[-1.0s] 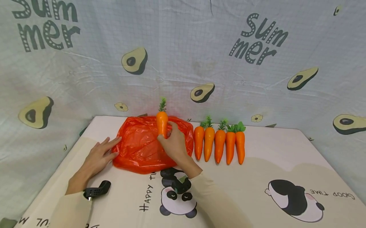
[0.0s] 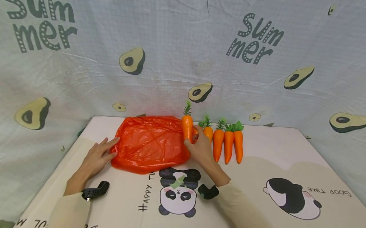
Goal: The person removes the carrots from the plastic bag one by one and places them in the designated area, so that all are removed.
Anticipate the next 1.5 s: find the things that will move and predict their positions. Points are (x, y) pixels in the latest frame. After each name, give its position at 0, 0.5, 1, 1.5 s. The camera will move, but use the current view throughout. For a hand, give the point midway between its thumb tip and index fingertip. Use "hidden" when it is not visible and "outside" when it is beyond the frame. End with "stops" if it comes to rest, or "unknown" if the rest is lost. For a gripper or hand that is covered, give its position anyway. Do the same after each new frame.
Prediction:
orange toy carrot with green top: (188, 127) (207, 130) (227, 134) hidden
right hand: (188, 132) (207, 136) (228, 140) unknown

